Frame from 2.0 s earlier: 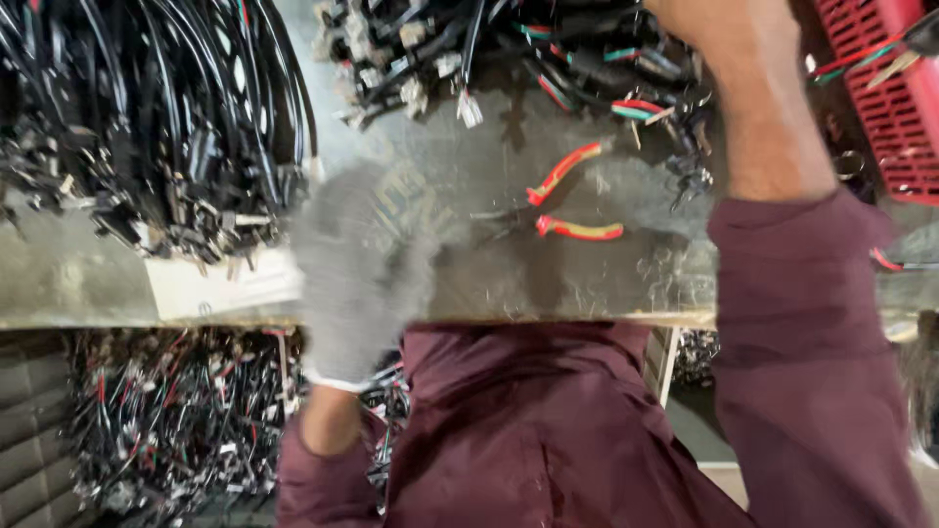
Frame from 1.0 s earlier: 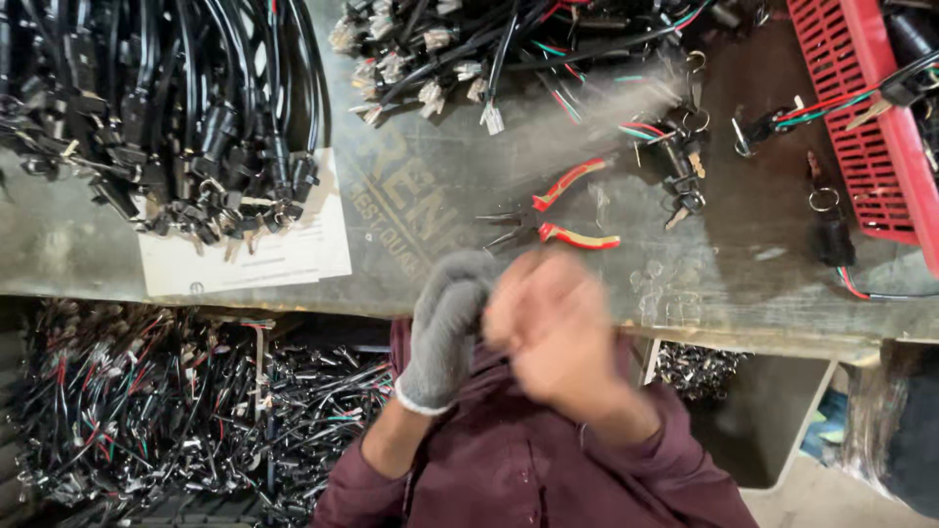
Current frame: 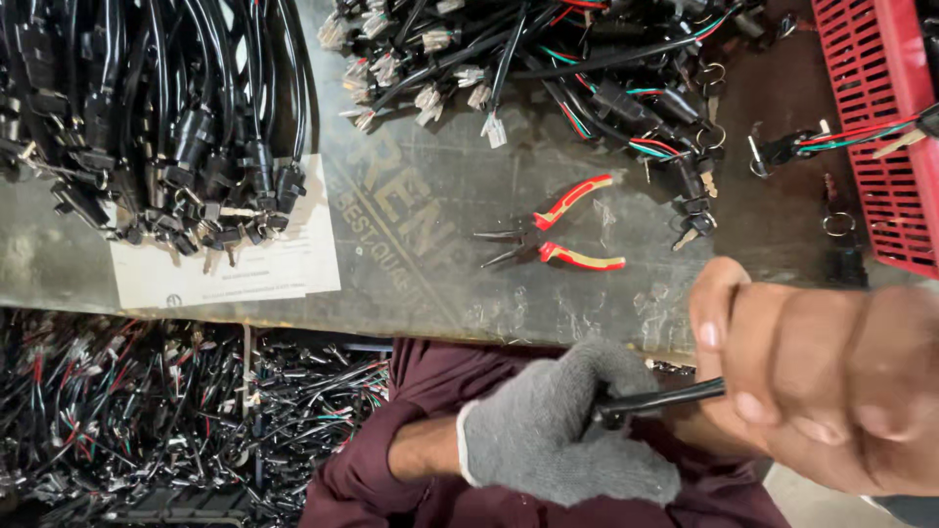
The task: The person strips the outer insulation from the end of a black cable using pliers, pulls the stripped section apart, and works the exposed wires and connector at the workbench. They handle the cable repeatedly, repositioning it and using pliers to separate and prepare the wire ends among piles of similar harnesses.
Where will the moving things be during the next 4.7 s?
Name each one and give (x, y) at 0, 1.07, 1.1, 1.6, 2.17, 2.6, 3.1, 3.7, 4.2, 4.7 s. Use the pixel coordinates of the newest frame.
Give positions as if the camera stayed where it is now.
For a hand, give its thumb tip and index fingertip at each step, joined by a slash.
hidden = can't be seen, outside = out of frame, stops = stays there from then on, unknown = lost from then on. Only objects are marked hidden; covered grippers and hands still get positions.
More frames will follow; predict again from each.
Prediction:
red and yellow pliers: (546, 238) (546, 238) (546, 238) (546, 238) (546, 238) (546, 238) (616, 242) (552, 278) (546, 293) (548, 303)
black key switch cable harness: (668, 397) (422, 296) (417, 297) (409, 266) (403, 319) (459, 142) (534, 166) (590, 196) (554, 191) (587, 189)
left hand: (642, 454)/(627, 376) (517, 310)/(487, 259) (518, 311)/(493, 262) (510, 305)/(509, 270) (510, 356)/(516, 329) (478, 271)/(493, 237) (492, 288)/(509, 266) (500, 314)/(507, 253) (520, 332)/(494, 264) (493, 318)/(494, 259)
right hand: (898, 384)/(837, 408) (533, 300)/(527, 266) (535, 302)/(526, 267) (523, 301)/(510, 295) (522, 354)/(468, 322) (507, 310)/(531, 242) (579, 256)/(578, 227) (538, 278)/(547, 259) (530, 299)/(544, 271) (526, 311)/(547, 285)

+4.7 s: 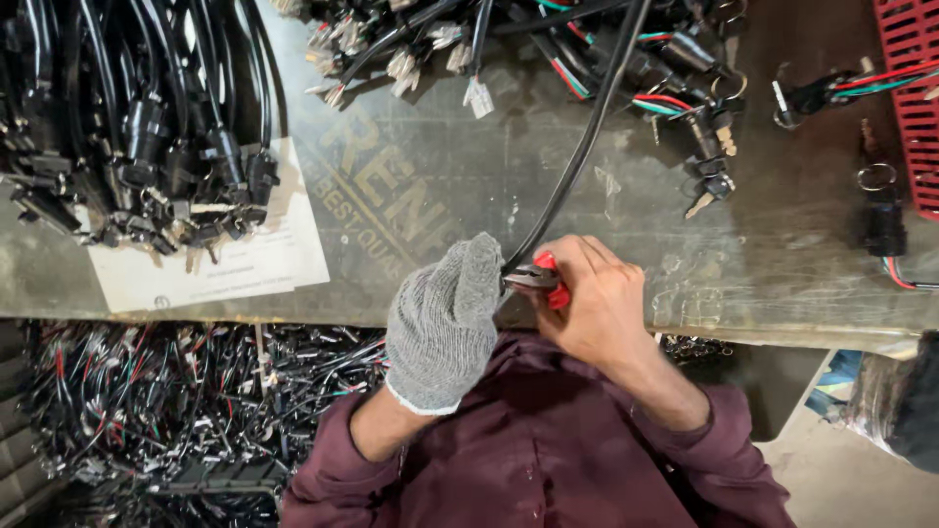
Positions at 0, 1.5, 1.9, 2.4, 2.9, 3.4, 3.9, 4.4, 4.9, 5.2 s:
red and yellow pliers: (547, 279) (551, 194) stops
black key switch cable harness: (582, 154) (164, 81) stops
black key switch cable harness: hidden hidden (503, 154) (492, 159) (426, 171) (483, 371) (416, 285) (621, 347) (380, 291) (371, 289)
black key switch cable harness: hidden hidden (543, 108) (564, 103) (612, 58) stops
left hand: (490, 299)/(485, 238) (488, 258)/(473, 195) (545, 228)/(513, 159) (484, 258)/(480, 225) (435, 274)/(469, 268) (500, 350)/(507, 293) (459, 311)/(460, 296) (536, 355)/(529, 324) (494, 307)/(482, 274) (492, 304)/(478, 259)

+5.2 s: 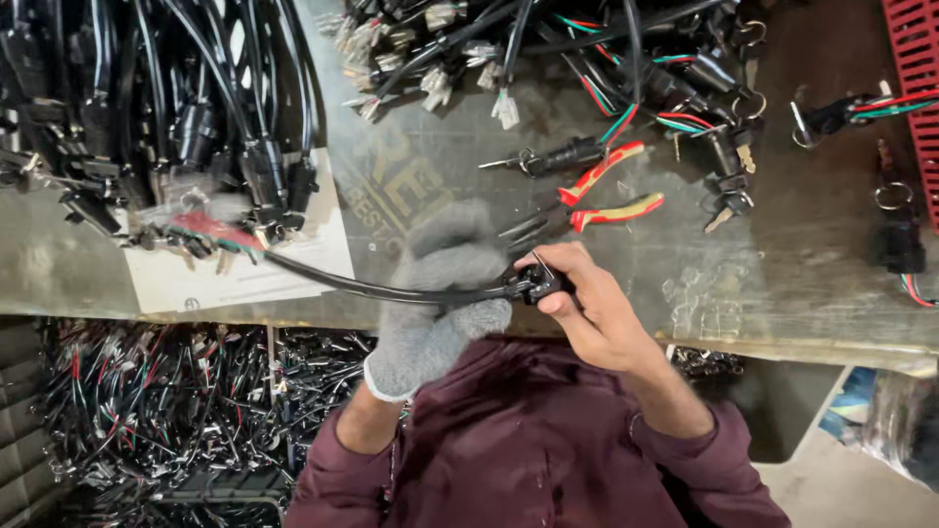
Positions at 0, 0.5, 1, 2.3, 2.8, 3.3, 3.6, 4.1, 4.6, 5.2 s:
red and yellow pliers: (574, 210) (574, 210) (574, 210) (574, 210) (574, 210) (584, 207) (661, 247) (576, 283) stops
black key switch cable harness: (396, 295) (402, 242) (413, 207) (405, 343) (465, 143) (554, 126) (578, 189) (618, 217) (615, 213) (592, 173)
left hand: (514, 312)/(502, 267) (526, 291)/(499, 242) (522, 289)/(505, 237) (520, 372)/(526, 338) (515, 271)/(528, 217) (508, 276)/(522, 257) (536, 323)/(534, 265) (536, 346)/(533, 255) (541, 337)/(531, 235) (545, 318)/(514, 252)
right hand: (534, 294)/(529, 255) (552, 292)/(537, 255) (537, 287)/(532, 250) (530, 355)/(494, 332) (537, 278)/(550, 241) (574, 240)/(602, 186) (582, 266)/(586, 247) (547, 277)/(556, 242) (539, 277)/(564, 256) (551, 281)/(581, 264)

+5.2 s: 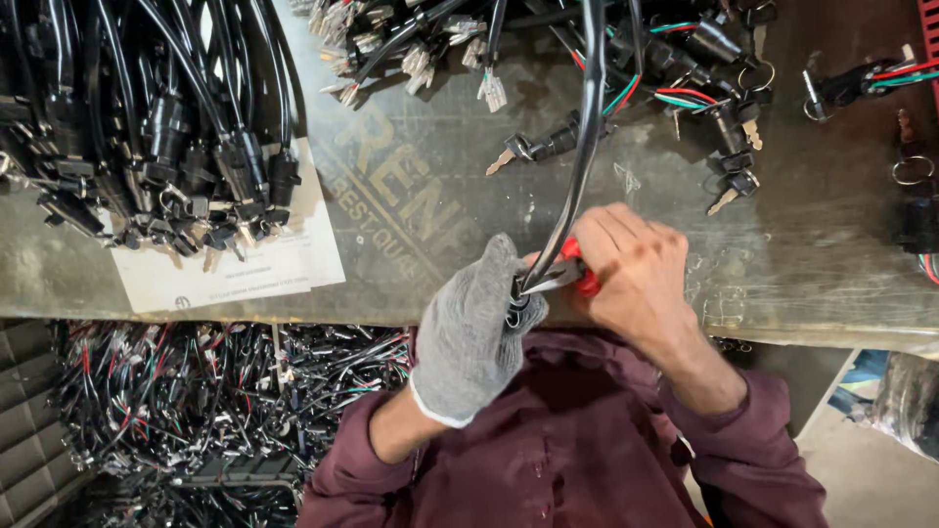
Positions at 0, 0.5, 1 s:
red and yellow pliers: (574, 268) (561, 300) hidden
black key switch cable harness: (585, 154) (605, 161) (647, 236)
left hand: (539, 307)/(504, 241) (513, 301)/(512, 240) (539, 383)/(566, 283)
right hand: (546, 268)/(577, 250) (545, 307)/(569, 279) (506, 292)/(556, 278)

